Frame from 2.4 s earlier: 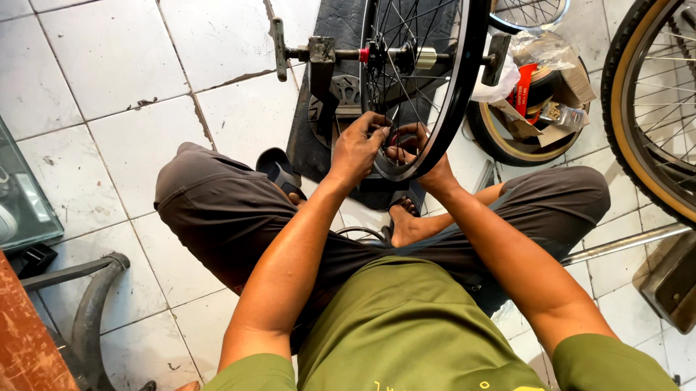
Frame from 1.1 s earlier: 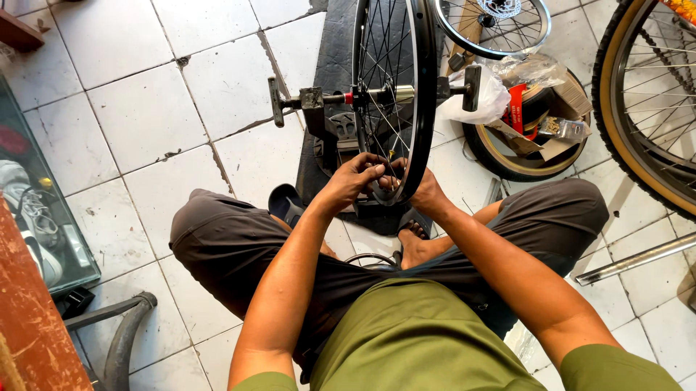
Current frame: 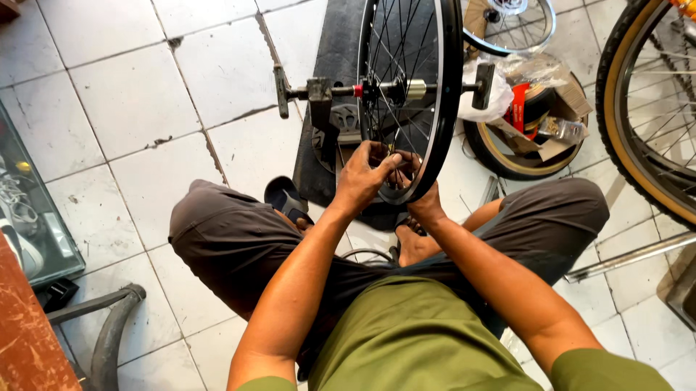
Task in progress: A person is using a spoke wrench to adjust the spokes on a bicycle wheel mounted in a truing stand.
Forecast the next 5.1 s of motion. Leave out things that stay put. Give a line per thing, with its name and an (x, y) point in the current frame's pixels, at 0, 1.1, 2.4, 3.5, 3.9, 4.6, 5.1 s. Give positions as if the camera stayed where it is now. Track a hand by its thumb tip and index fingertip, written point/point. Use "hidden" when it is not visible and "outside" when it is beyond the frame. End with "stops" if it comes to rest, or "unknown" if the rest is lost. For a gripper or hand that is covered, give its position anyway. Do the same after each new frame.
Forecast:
small red spoke wrench: (398, 165) (400, 163) (393, 171) (395, 169) (413, 162) (392, 167) (395, 171)
left hand: (400, 154)/(386, 149) (387, 157)/(389, 149) (388, 167)/(390, 153) (395, 156)/(392, 166) (394, 160)/(389, 162) (384, 157)/(384, 159) (395, 163)/(380, 177)
right hand: (385, 161)/(390, 149) (391, 170)/(396, 153) (383, 178)/(382, 162) (395, 163)/(401, 148) (401, 167)/(409, 151) (387, 170)/(386, 152) (385, 178)/(386, 159)

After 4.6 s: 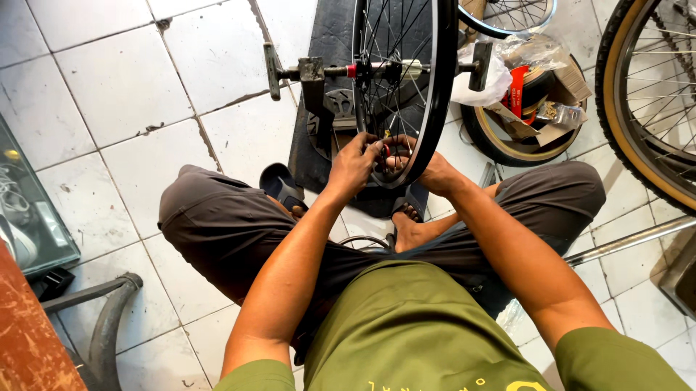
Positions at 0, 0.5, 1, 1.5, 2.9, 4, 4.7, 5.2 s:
black spoked bicycle wheel: (396, 71) (393, 72) (392, 69) (386, 68) (380, 69) (380, 69) (371, 75) (373, 76)
small red spoke wrench: (388, 152) (390, 156) (388, 149) (382, 149) (427, 143) hidden hidden hidden
left hand: (379, 141)/(380, 144) (391, 148)/(376, 162) (379, 138)/(373, 140) (374, 136)/(375, 140) (374, 189)/(369, 168) (356, 177)/(350, 168) (396, 205)/(388, 177) (395, 200)/(390, 172)
right hand: (383, 155)/(382, 137) (381, 163)/(382, 144) (380, 170)/(383, 150) (371, 163)/(378, 145) (417, 141)/(415, 136) (406, 172)/(403, 169) (396, 176)/(395, 182) (396, 173)/(395, 186)

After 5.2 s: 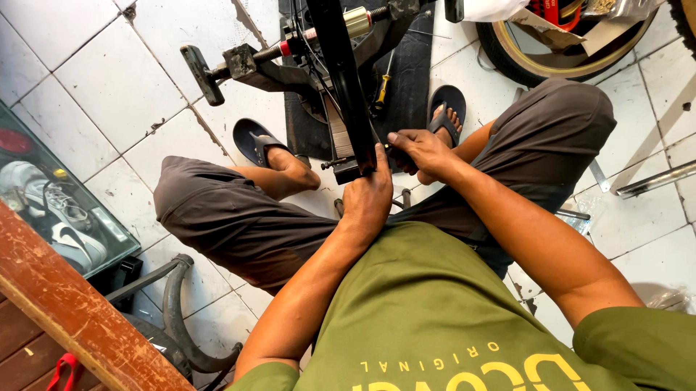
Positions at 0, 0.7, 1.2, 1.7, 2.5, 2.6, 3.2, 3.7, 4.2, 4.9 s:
left hand: (388, 170)/(377, 141) (387, 170)/(378, 141) (386, 171)/(377, 144) (380, 169)/(377, 143) (346, 176)/(346, 170) (340, 149)/(342, 130) (361, 178)/(344, 178) (361, 177)/(340, 181) (364, 176)/(341, 179) (366, 174)/(352, 162)
right hand: (387, 138)/(390, 152) (387, 141)/(389, 144) (387, 138)/(389, 146) (384, 145)/(387, 147) (387, 158)/(387, 144) (380, 163)/(380, 144) (383, 160)/(382, 143) (375, 165)/(373, 148) stops

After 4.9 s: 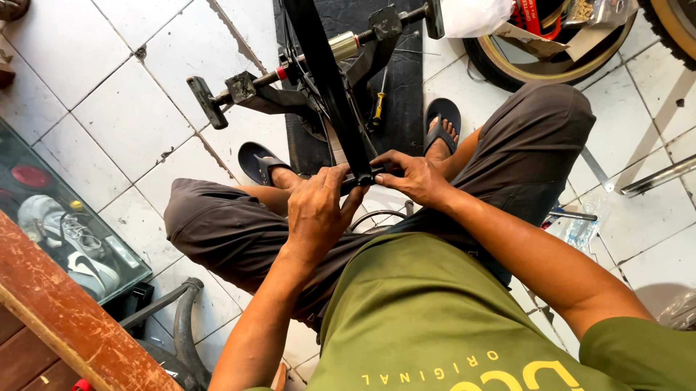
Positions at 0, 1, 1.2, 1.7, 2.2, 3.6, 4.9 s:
black spoked bicycle wheel: (318, 58) (321, 55) (314, 54) (315, 55) (338, 57) (346, 45) (345, 47)
left hand: (361, 183)/(347, 172) (346, 155)/(316, 117) (363, 179)/(355, 158) (329, 163)/(314, 133) (349, 126)/(342, 115) (339, 128)/(345, 125) (342, 132)/(346, 124)
right hand: (372, 175)/(369, 159) (376, 176)/(370, 162) (374, 180)/(368, 165) (375, 179)/(371, 164) (400, 133)/(391, 119) (339, 135)/(347, 128) (351, 137)/(357, 126)

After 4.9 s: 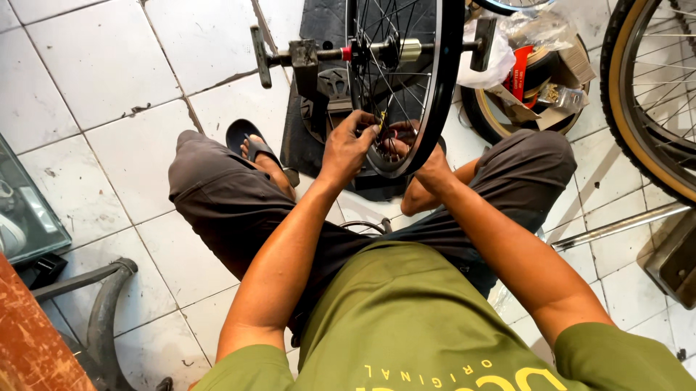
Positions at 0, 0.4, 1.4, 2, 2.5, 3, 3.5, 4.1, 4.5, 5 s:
left hand: (376, 126)/(379, 120) (375, 127)/(378, 124) (374, 124)/(372, 136) (374, 124)/(379, 119) (374, 125)/(380, 122) (382, 133)/(379, 127) (386, 134)/(382, 125) (377, 127)/(378, 118) (381, 133)/(379, 125) (386, 137)/(376, 129)
right hand: (384, 133)/(388, 125) (380, 139)/(383, 141) (384, 137)/(380, 138) (384, 142)/(384, 139) (380, 147)/(381, 139) (378, 145)/(379, 140) stops

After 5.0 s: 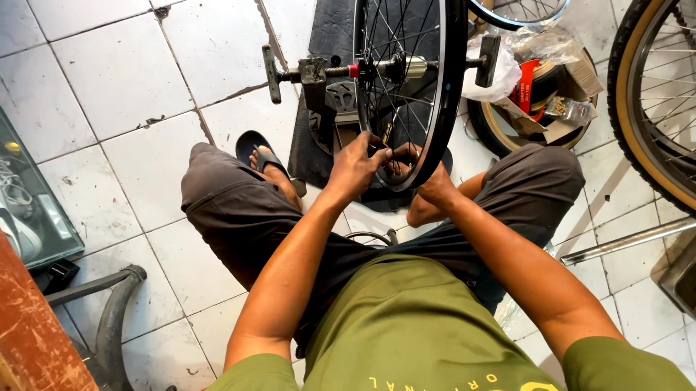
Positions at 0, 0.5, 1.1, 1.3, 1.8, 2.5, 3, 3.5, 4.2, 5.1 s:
small red spoke wrench: (394, 161) (413, 144) (395, 153) (394, 156) (391, 155) (398, 150) (393, 151) (394, 163) (396, 148) (394, 160)
left hand: (393, 152)/(383, 144) (392, 146)/(386, 145) (387, 146)/(387, 141) (392, 142)/(386, 156) (369, 134)/(375, 129) (389, 144)/(385, 140) (388, 136)/(392, 142) (396, 146)/(390, 157) (385, 142)/(386, 136) (391, 148)/(380, 155)
right hand: (385, 163)/(386, 159) (401, 150)/(406, 149) (386, 159)/(391, 158) (387, 160)/(392, 160) (396, 149)/(403, 147) (385, 156)/(394, 157) (378, 163)/(386, 162) (390, 162)/(397, 163) (388, 157)/(395, 156) (382, 164)/(386, 160)

